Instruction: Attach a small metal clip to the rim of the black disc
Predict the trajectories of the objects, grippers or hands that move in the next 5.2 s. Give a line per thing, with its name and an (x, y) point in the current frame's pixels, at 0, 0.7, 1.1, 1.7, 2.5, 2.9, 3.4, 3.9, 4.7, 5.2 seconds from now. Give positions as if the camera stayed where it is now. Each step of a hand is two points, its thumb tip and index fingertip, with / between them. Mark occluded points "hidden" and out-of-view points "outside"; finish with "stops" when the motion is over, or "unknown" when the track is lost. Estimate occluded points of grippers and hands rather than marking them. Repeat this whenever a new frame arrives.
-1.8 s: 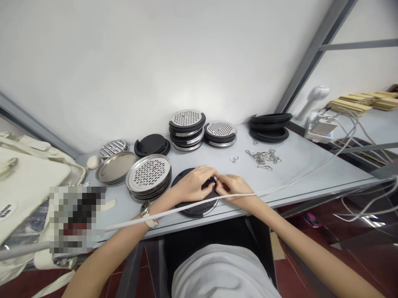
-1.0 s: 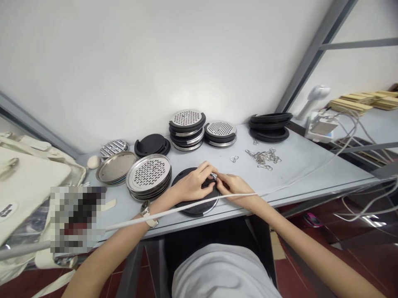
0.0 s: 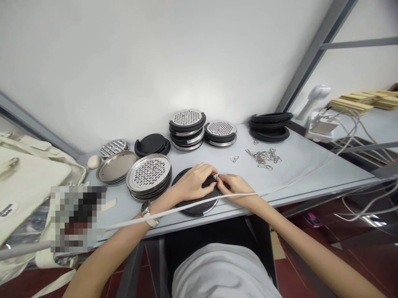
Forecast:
right hand: (217, 180)/(220, 189) (217, 180)/(219, 188) (217, 181)/(217, 187) (218, 180)/(213, 180) (218, 181)/(215, 183) (218, 180)/(215, 183) (218, 181)/(217, 186) (217, 181)/(219, 188) (217, 180)/(219, 188) (218, 180)/(217, 186)

